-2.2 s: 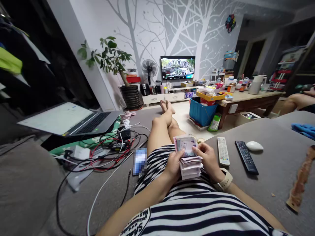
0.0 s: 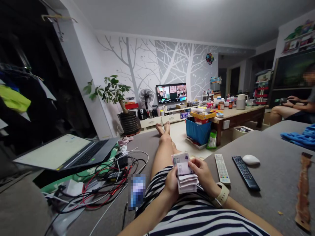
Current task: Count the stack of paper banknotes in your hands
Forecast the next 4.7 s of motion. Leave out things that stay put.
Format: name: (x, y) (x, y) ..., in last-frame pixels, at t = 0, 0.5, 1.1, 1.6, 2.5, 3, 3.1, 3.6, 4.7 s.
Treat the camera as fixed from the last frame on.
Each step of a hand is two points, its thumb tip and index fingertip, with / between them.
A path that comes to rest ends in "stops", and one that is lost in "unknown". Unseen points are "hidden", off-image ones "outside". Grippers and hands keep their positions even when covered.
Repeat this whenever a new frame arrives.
right hand: (188, 161)/(189, 166) (190, 165)/(191, 173) (190, 165)/(194, 169) (190, 167)/(192, 172) (191, 166)/(191, 170) (191, 165)/(192, 170) stops

